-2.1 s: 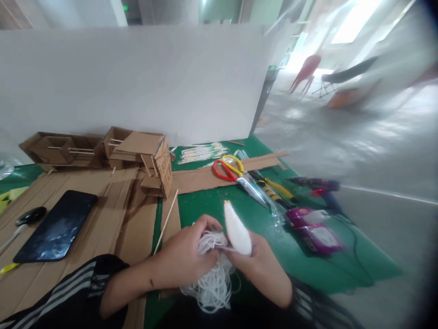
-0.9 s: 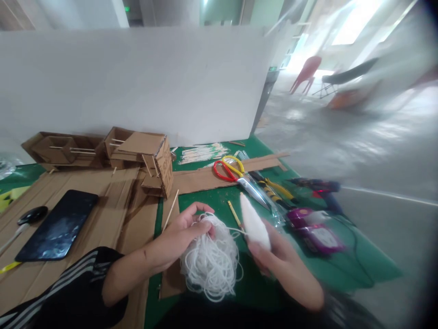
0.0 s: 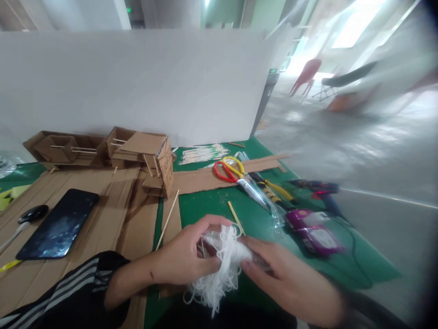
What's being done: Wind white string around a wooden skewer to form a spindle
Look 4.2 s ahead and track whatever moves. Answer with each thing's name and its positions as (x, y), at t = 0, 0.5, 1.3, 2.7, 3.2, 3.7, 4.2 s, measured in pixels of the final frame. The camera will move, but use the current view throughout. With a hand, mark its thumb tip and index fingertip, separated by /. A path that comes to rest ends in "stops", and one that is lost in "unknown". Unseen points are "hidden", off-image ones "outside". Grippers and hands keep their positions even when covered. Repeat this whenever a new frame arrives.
wooden skewer wound with white string: (237, 249) (249, 248) (239, 247) (172, 212) (178, 188) (196, 205) (214, 187)
tangled bundle of white string: (216, 271) (215, 269) (218, 268) (216, 256) stops
left hand: (218, 262)/(230, 225) (209, 237)/(227, 222) (219, 266)/(228, 225) (157, 211)/(157, 198) (158, 189)/(165, 183) (187, 204)/(179, 182) (185, 197)/(183, 208)
right hand: (242, 260)/(234, 258) (265, 260)/(262, 259) (243, 254)/(240, 256) (247, 229)/(250, 243) (248, 238)/(240, 215) (217, 214)/(215, 200) (229, 195)/(226, 183)

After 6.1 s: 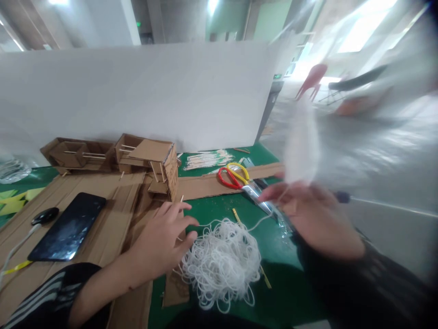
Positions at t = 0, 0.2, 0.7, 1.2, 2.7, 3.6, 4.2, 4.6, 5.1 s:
wooden skewer wound with white string: (302, 146) (223, 188) (204, 196) (201, 191) (200, 185) (200, 188) (195, 189) stops
left hand: (194, 232)/(199, 224) (224, 224)/(222, 194) (213, 201)/(215, 193) (204, 189)/(206, 183) (200, 191)/(204, 187) (200, 192)/(204, 186) (200, 195)/(209, 190) (199, 194)/(206, 188) (201, 193)/(206, 193)
right hand: (292, 179)/(274, 176) (235, 206)/(229, 191) (228, 203)/(222, 188) (238, 205)/(231, 208) (239, 202)/(238, 203) (244, 200)/(239, 203) (241, 203)/(237, 210) (240, 205)/(238, 208) (237, 207)/(237, 210)

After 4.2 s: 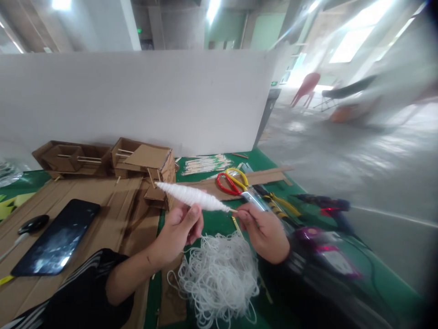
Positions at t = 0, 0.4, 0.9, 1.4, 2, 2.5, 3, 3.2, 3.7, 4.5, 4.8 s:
wooden skewer wound with white string: (193, 196) (190, 197) (189, 196) (186, 199) (188, 201) (187, 203) (192, 204) (198, 210) (208, 207) (215, 206) (215, 206)
tangled bundle of white string: (218, 277) (218, 277) (218, 277) (210, 265) (207, 264) (205, 264) (203, 263) (203, 266) (208, 270) stops
left hand: (198, 204)/(207, 198) (197, 203)/(204, 195) (199, 202)/(204, 201) (204, 208)/(206, 199) (208, 211)/(208, 220) (211, 212)/(210, 214) (213, 215)/(209, 217) (221, 225)/(219, 218) (208, 248)/(208, 236) (198, 236)/(194, 240) (209, 249)/(202, 238)
right hand: (240, 212)/(236, 219) (239, 214)/(238, 217) (236, 216)/(236, 219) (233, 221)/(233, 228) (234, 221)/(235, 228) (235, 221)/(233, 225) (234, 221)/(231, 218) (225, 233)/(220, 214) (223, 227)/(219, 225) (218, 229)/(216, 230) (217, 228)/(218, 232)

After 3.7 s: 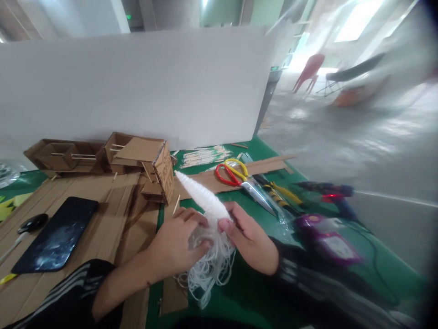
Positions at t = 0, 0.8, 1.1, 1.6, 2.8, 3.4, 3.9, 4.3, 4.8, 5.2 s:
wooden skewer wound with white string: (205, 199) (212, 198) (212, 198) (216, 194) (213, 195) (208, 202) (232, 191) (216, 214) (215, 221) (212, 238)
tangled bundle of white string: (207, 260) (205, 259) (205, 260) (204, 259) (206, 262) (203, 263) (204, 256) (197, 264) stops
left hand: (207, 239)/(206, 227) (195, 228)/(191, 232) (207, 240)/(201, 230) (197, 223)/(196, 228) (200, 247)/(209, 246) (194, 226)/(200, 235) (185, 226)/(184, 229) (177, 209)/(177, 221) (176, 209)/(184, 208) (190, 205)/(194, 211)
right hand: (221, 218)/(217, 216) (215, 220)/(214, 222) (214, 219)/(216, 223) (218, 215)/(217, 219) (217, 216)/(212, 222) (216, 224)/(213, 231) (239, 213)/(234, 222) (232, 236)/(230, 244) (235, 244)/(229, 251) (239, 245)/(223, 240)

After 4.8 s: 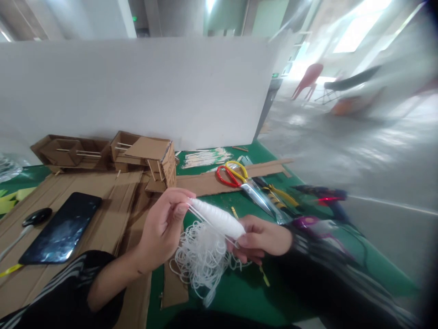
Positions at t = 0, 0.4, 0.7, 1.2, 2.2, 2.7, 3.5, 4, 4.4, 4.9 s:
wooden skewer wound with white string: (218, 218) (215, 234) (204, 245) (196, 232) (143, 220) (174, 208) (194, 201) (201, 204) stops
tangled bundle of white string: (204, 256) (205, 256) (200, 248) (200, 248) (200, 248) (200, 248) (200, 248) (198, 247) (196, 246) (194, 247)
left hand: (183, 205)/(190, 204) (196, 202)/(199, 208) (204, 217)/(200, 200) (222, 251)/(225, 225) (162, 229)/(172, 203) (193, 214)/(210, 203) (203, 213)/(203, 236) (203, 211)/(203, 221) (202, 208)/(198, 214) (202, 208)/(200, 199)
right hand: (237, 240)/(230, 247) (241, 241)/(226, 236) (233, 243)/(222, 250) (220, 223)/(205, 222) (244, 208)/(236, 186) (237, 209)/(226, 207) (250, 201)/(244, 210) (252, 197)/(245, 203) (236, 212)/(242, 215) (235, 212)/(233, 214)

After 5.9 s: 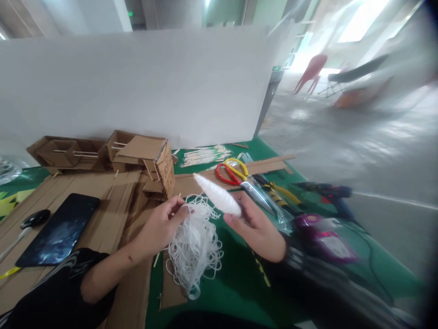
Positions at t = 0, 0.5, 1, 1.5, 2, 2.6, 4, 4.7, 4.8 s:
wooden skewer wound with white string: (220, 196) (240, 195) (243, 197) (258, 193) (278, 185) (274, 180) (238, 194) (282, 186) (287, 184)
tangled bundle of white string: (194, 245) (195, 244) (197, 250) (178, 238) (185, 256) (186, 263) (205, 243) (195, 245) (194, 245)
left hand: (190, 207)/(190, 211) (174, 221)/(170, 215) (200, 221)/(206, 215) (168, 221)/(163, 203) (180, 236)/(178, 223) (196, 223)/(198, 229) (199, 233)/(196, 210) (194, 204)/(188, 221) (194, 202)/(183, 221)
right hand: (226, 213)/(225, 205) (235, 213)/(233, 203) (240, 216)/(231, 215) (255, 209)/(244, 209) (272, 200)/(257, 201) (268, 203)/(250, 200) (223, 214)/(228, 213) (250, 215)/(248, 206) (252, 212)/(251, 204)

